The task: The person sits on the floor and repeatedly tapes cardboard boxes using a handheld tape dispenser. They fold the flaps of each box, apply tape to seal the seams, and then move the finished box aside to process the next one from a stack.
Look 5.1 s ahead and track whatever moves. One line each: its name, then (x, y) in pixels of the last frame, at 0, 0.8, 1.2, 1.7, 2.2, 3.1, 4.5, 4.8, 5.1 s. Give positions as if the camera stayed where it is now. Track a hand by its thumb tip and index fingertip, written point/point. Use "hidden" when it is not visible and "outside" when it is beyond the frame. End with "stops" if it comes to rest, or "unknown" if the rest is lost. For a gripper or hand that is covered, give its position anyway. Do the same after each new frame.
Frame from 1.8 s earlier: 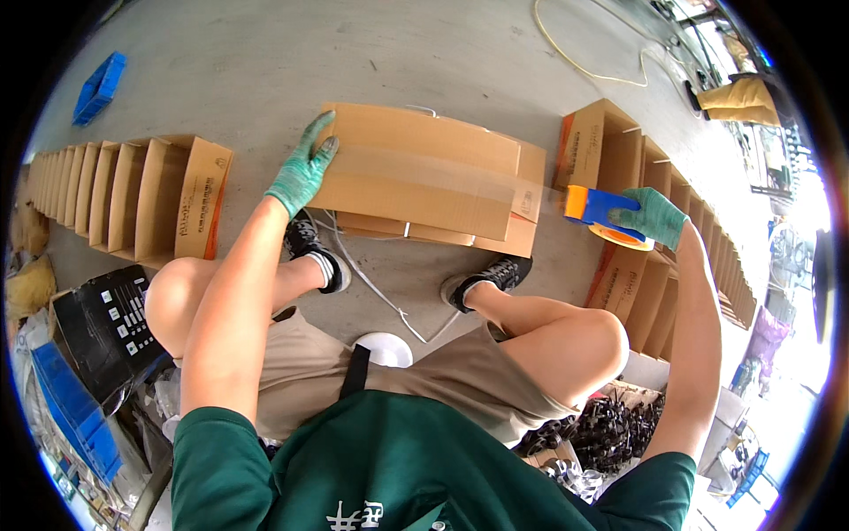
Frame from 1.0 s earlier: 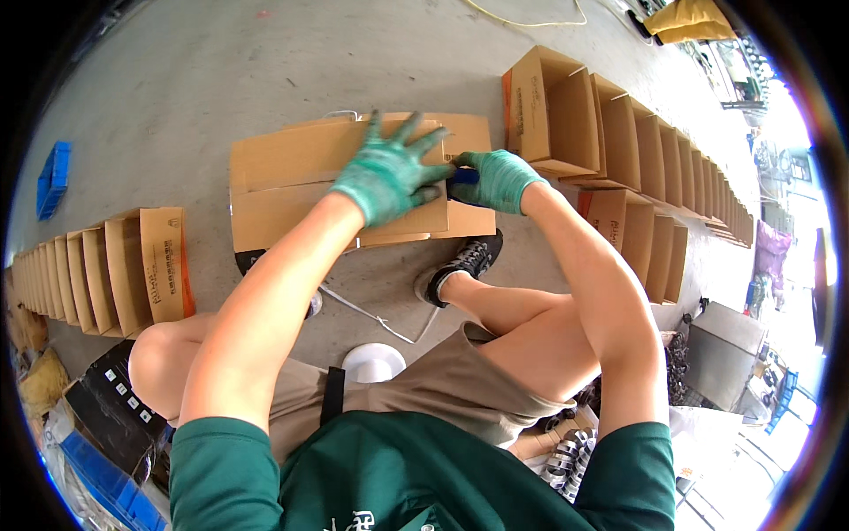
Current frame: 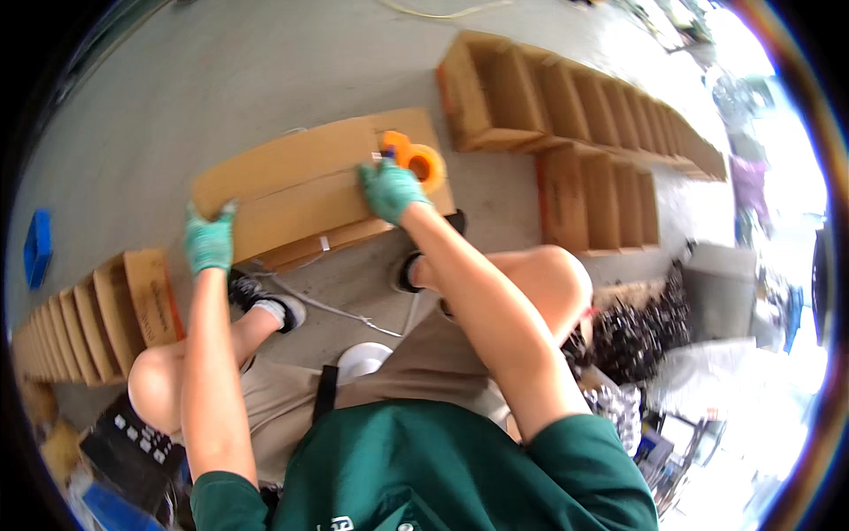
blue and orange tape dispenser: (414, 162) (414, 162) (414, 162) (414, 162) (414, 162) (385, 163) (519, 86) (523, 99) (525, 91)
brown cardboard box: (292, 190) (641, 182) (526, 198) (539, 188) (548, 192) (589, 187) stops
bundle of flattened cartons: (365, 219) (365, 219) (365, 219) (365, 219) (365, 219) (365, 219) (361, 177) stops
white plastic strap: (300, 201) (300, 201) (300, 201) (300, 201) (300, 201) (300, 201) (305, 228) stops
white plastic strap: (324, 243) (324, 243) (324, 243) (324, 243) (324, 243) (324, 243) (361, 205) stops
open brown cardboard box: (578, 199) (578, 199) (578, 199) (587, 191) (596, 190) (622, 176) stops
open brown cardboard box: (626, 204) (626, 204) (626, 204) (625, 193) (625, 191) (639, 179) stops
open brown cardboard box: (647, 207) (647, 207) (647, 207) (649, 196) (648, 189) (652, 174) stops
left hand: (228, 206)/(193, 206) (419, 96)/(425, 66) (298, 193)/(300, 172) (195, 242)/(198, 231) (203, 250)/(206, 239) (268, 232)/(268, 222) (359, 192)/(361, 192) (353, 191)/(354, 192) (354, 193)/(354, 194)
right hand: (351, 177)/(357, 175) (627, 206)/(612, 197) (544, 248)/(542, 250) (500, 211)/(523, 197) (537, 218)/(540, 215) (402, 184)/(392, 154) (558, 90)/(548, 65) (540, 66)/(527, 49) (548, 64)/(533, 48)

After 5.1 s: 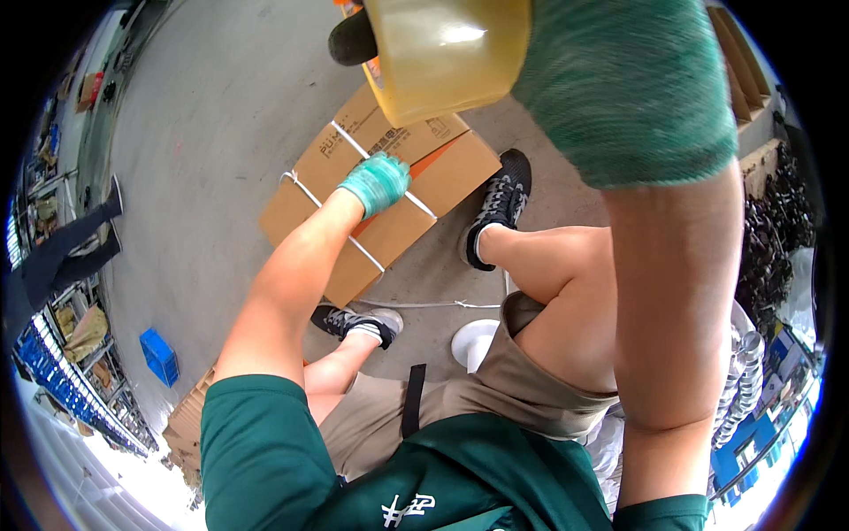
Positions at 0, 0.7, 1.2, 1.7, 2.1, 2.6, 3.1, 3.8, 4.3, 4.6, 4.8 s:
blue and orange tape dispenser: (438, 53) (357, 43) (319, 55) (314, 32) (341, 44) (476, 28) (467, 25) (431, 41) (362, 45) (352, 53) (334, 68)
brown cardboard box: hidden hidden hidden hidden (273, 185) (323, 187) (354, 196) stops
bundle of flattened cartons: (375, 189) (376, 191) (366, 197) (340, 185) (273, 185) (323, 187) (354, 196) stops
white plastic strap: (356, 246) (346, 235) (348, 240) (328, 242) (321, 172) (336, 181) (363, 182) (360, 179) (226, 319) hidden hidden
white plastic strap: (402, 192) (399, 188) (395, 193) (342, 178) (224, 152) (270, 205) (306, 223) stops
left hand: (391, 185)/(392, 185) (377, 177)/(380, 178) (388, 176)/(390, 174) (336, 176)/(332, 159) (230, 167)/(234, 152) (271, 211)/(266, 194) (373, 215)/(357, 221) (372, 236)/(360, 234) (296, 423)/(291, 422) (364, 438)/(364, 435) (270, 384)/(272, 377)

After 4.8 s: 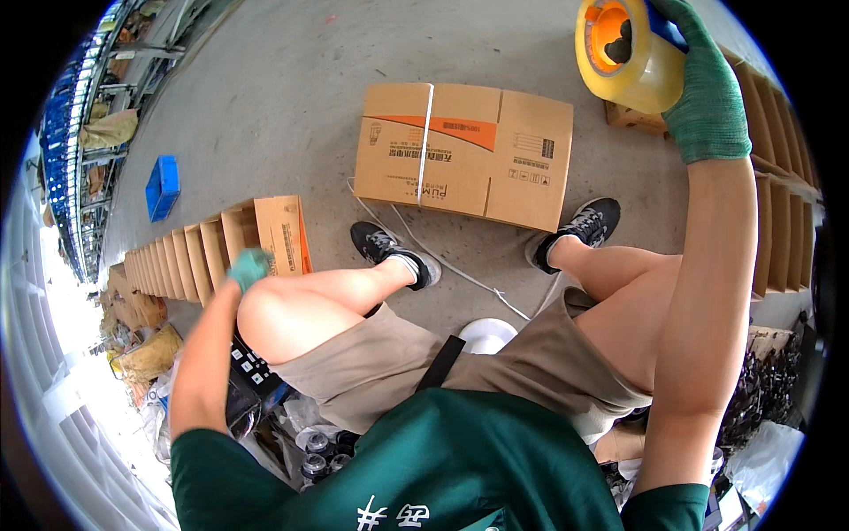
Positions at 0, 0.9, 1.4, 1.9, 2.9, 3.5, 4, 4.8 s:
blue and orange tape dispenser: (631, 50) (636, 40) (628, 45) (460, 74) (454, 145) (455, 138) (511, 159) (535, 166)
brown cardboard box: (463, 154) (463, 154) (463, 154) (463, 154) (463, 154) (463, 154) (461, 167) (375, 137)
white plastic strap: (424, 146) (416, 138) (403, 151) (415, 153) (426, 147) (481, 273) (453, 274) (453, 274)
left hand: (271, 270)/(276, 266) (417, 163)/(409, 164) (401, 171)/(407, 173) (425, 174)/(430, 171) (429, 181)/(438, 186) (468, 275)/(475, 270) (354, 187)/(342, 179) (267, 187)/(263, 176)
right hand: outside outside outside (471, 97)/(476, 35) (465, 153)/(456, 142) (466, 153)/(456, 127) (500, 190)/(489, 168) (510, 181)/(510, 157)

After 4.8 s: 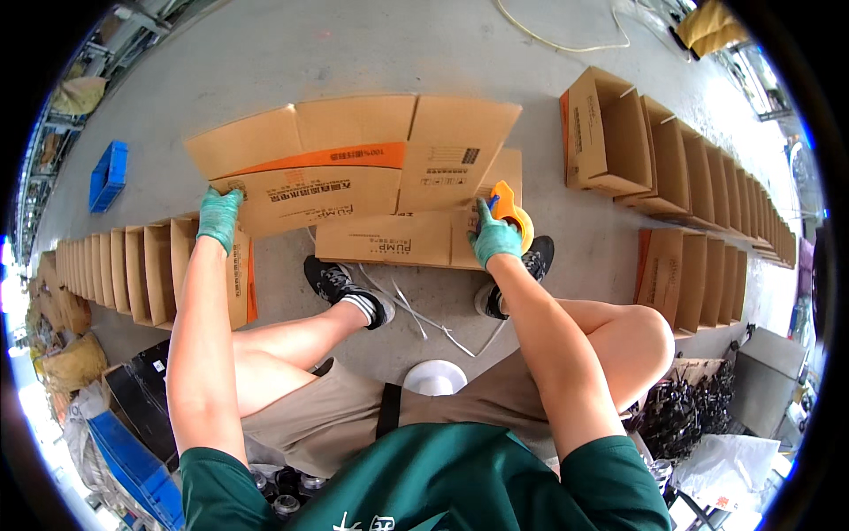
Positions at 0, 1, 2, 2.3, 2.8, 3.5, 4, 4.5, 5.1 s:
blue and orange tape dispenser: (508, 219) (484, 260) (484, 260) (484, 260) (484, 260) (523, 218) (526, 157) (395, 189) (420, 185)
brown cardboard box: (352, 162) (345, 182) (394, 180) (391, 192) (399, 193) (402, 193) (398, 192) (386, 195) (362, 203)
left hand: (239, 189)/(236, 176) (248, 198)/(240, 206) (344, 198)/(290, 156) (327, 196)/(284, 168) (308, 189)/(292, 166) (313, 190)/(294, 162) (315, 191)/(294, 165) (316, 192)/(296, 163) (348, 175)/(384, 190)
right hand: (481, 230)/(484, 207) (455, 201)/(438, 195) (480, 136)/(476, 128) (471, 181)/(462, 152) (476, 185)/(475, 149) (515, 224)/(506, 212) (557, 142)/(552, 122) (435, 170)/(435, 154) (458, 170)/(468, 169)

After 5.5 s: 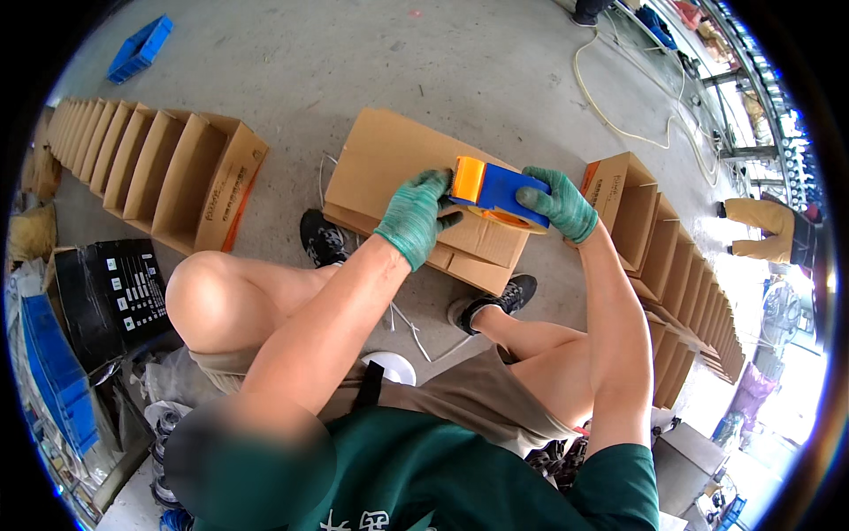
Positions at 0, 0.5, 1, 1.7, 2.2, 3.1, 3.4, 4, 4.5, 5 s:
blue and orange tape dispenser: (501, 194) (474, 183) (473, 185) (590, 248) (540, 234) (515, 230) stops
brown cardboard box: (659, 358) (659, 358) (659, 358) (659, 358) (659, 358) (659, 358) (659, 358) (659, 358) (659, 358) (669, 372)
brown cardboard box: (424, 179) (424, 179) (424, 179) (443, 187) (443, 188) (434, 185) (480, 167) (645, 283) (598, 334) (606, 334)
left hand: (438, 166)/(452, 172) (303, 137)/(311, 144) (344, 149)/(341, 142) (375, 155)/(370, 123) (494, 220)/(513, 201) (384, 156)/(342, 113) (324, 90)/(344, 95) (654, 230)/(645, 217) (381, 161)/(381, 153) (350, 177)/(350, 177)
right hand: (516, 196)/(513, 193) (484, 188)/(492, 186) (481, 187)/(492, 186) (591, 252)/(601, 248) (535, 239)/(538, 220) (515, 209)/(509, 212) (542, 205)/(557, 177) (639, 383)/(642, 368) (574, 365)/(602, 370) (578, 352)/(588, 333)

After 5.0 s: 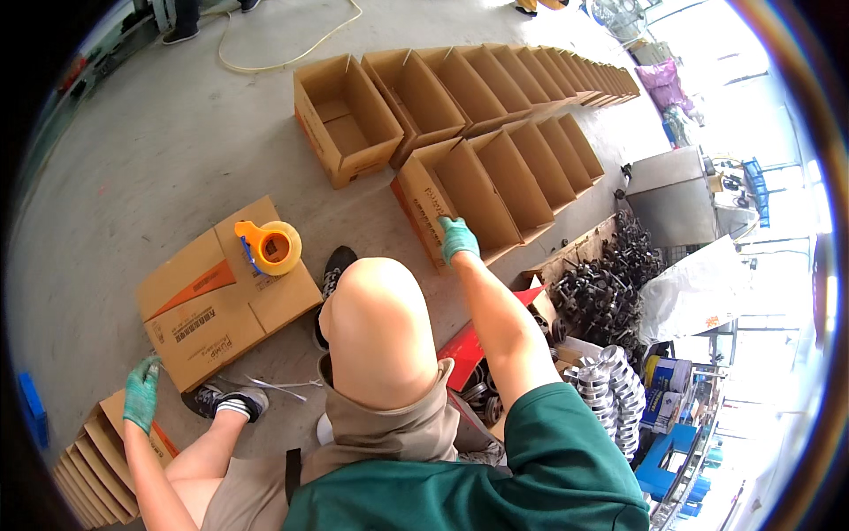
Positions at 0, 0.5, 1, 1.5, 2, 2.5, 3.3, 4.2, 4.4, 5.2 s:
blue and orange tape dispenser: (269, 247) (269, 247) (269, 247) (279, 235) (275, 282) (272, 309) (272, 309) (272, 309) (272, 309) (302, 251)
brown cardboard box: (511, 183) (535, 166) (520, 175) stops
brown cardboard box: (455, 203) (488, 192) (480, 199) stops
brown cardboard box: (228, 292) (228, 292) (228, 292) (218, 295) (152, 312) (148, 344) (178, 304) (189, 309) (192, 308) (197, 310)
open brown cardboard box: (541, 165) (557, 152) (551, 159) stops
left hand: (155, 367)/(158, 363) (164, 362)/(164, 358) (172, 356)/(159, 349) (161, 342)/(157, 336) (111, 382)/(101, 372) (80, 379)/(67, 375) (139, 368)/(132, 352) (142, 350)/(110, 341) (134, 348)/(121, 338) (139, 350)/(119, 333)
right hand: (451, 244)/(442, 221) (503, 228)/(490, 204) (297, 240)/(275, 225) (283, 265)/(273, 260) (265, 279)/(266, 263) (212, 274)/(165, 252) (213, 280)/(193, 273) (222, 269)/(202, 251) (221, 268)/(204, 250) (267, 262)/(271, 255)

